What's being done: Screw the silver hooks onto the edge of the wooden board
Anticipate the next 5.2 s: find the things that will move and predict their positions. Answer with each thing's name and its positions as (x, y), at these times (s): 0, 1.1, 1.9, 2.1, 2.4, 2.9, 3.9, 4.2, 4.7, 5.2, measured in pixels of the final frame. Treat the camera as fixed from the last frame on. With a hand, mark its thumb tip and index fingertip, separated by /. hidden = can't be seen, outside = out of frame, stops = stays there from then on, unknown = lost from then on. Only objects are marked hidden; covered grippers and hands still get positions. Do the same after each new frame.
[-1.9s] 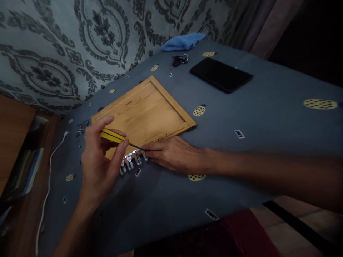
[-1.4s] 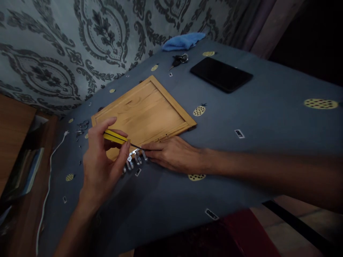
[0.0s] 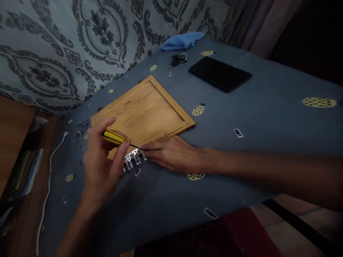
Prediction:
yellow and black screwdriver: (119, 138) (117, 138) (114, 139) (115, 138) (116, 139) (119, 141) (116, 139) (106, 139) (115, 139) (117, 140)
left hand: (130, 140)/(116, 120) (130, 138)/(113, 121) (126, 139)/(109, 121) (128, 139)/(111, 121) (128, 139)/(113, 122) (130, 141)/(117, 122) (128, 140)/(114, 119) (121, 139)/(105, 116) (126, 139)/(112, 119) (126, 142)/(116, 120)

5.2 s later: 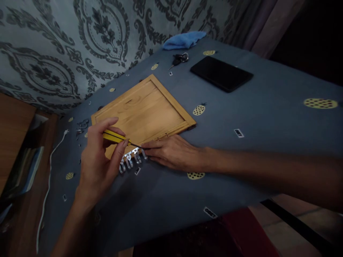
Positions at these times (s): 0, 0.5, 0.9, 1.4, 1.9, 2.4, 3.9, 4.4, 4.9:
yellow and black screwdriver: (118, 138) (122, 139) (109, 135) (110, 135) (116, 136) stops
left hand: (126, 140)/(117, 119) (128, 140)/(122, 117) (117, 136)/(104, 111) (119, 137)/(106, 113) (125, 139)/(114, 115) (128, 137)/(120, 117) stops

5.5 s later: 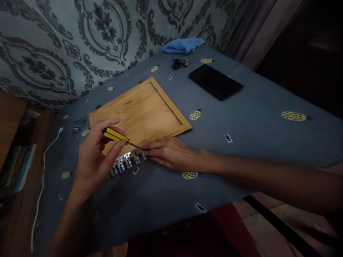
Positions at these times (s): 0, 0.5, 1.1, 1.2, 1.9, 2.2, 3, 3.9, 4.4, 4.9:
yellow and black screwdriver: (119, 137) (120, 138) (123, 138) (124, 139) (123, 140) (124, 140) (112, 137) (123, 139) stops
left hand: (125, 140)/(120, 121) (125, 141)/(122, 121) (129, 140)/(126, 122) (130, 140)/(127, 123) (129, 141)/(125, 125) (130, 142)/(126, 126) (121, 137)/(112, 121) (127, 140)/(125, 125) (130, 141)/(126, 124) (132, 141)/(127, 124)

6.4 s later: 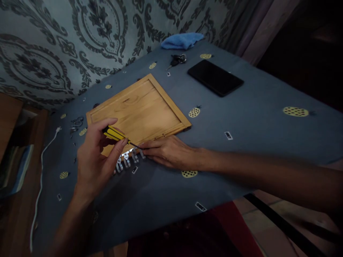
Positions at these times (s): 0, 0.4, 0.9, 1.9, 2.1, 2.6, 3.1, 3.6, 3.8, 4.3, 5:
yellow and black screwdriver: (119, 136) (121, 138) (121, 138) (119, 137) (121, 136) (121, 136) (120, 139) (121, 138) (123, 139) (100, 138) (33, 133)
left hand: (126, 140)/(117, 119) (127, 141)/(121, 122) (129, 141)/(121, 121) (124, 139)/(114, 122) (125, 140)/(116, 122) (126, 140)/(121, 122) (126, 140)/(118, 124) (126, 141)/(121, 125) (128, 140)/(123, 127) (107, 139)/(97, 123) (54, 130)/(18, 110)

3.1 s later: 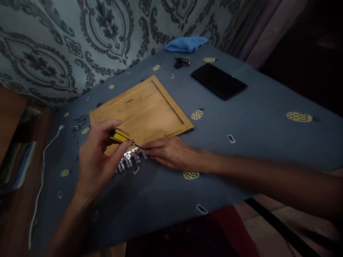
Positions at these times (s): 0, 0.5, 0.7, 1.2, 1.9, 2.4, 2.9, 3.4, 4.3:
yellow and black screwdriver: (124, 138) (125, 137) (126, 138) (104, 137) (41, 128) (51, 138) (91, 137) (117, 136) (120, 137)
left hand: (130, 139)/(123, 123) (130, 140)/(125, 124) (132, 140)/(127, 127) (112, 138)/(103, 121) (61, 127)/(28, 106) (64, 139)/(37, 117) (95, 140)/(90, 121) (118, 138)/(117, 121) (122, 140)/(121, 123)

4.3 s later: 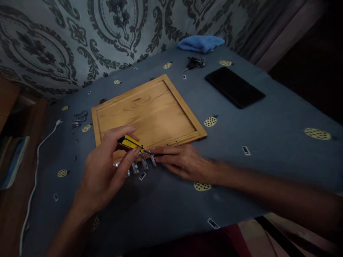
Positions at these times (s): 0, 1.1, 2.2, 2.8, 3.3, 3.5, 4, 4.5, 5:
yellow and black screwdriver: (133, 145) (139, 145) (138, 147) (140, 147) (139, 149) (137, 148) (140, 147) (144, 145) (141, 150)
left hand: (134, 147)/(135, 129) (139, 148)/(140, 132) (135, 150)/(137, 133) (140, 149)/(143, 133) (140, 154)/(138, 137) (145, 151)/(146, 142) (161, 121)/(148, 154) (171, 130)/(153, 149) (153, 153)/(150, 142)

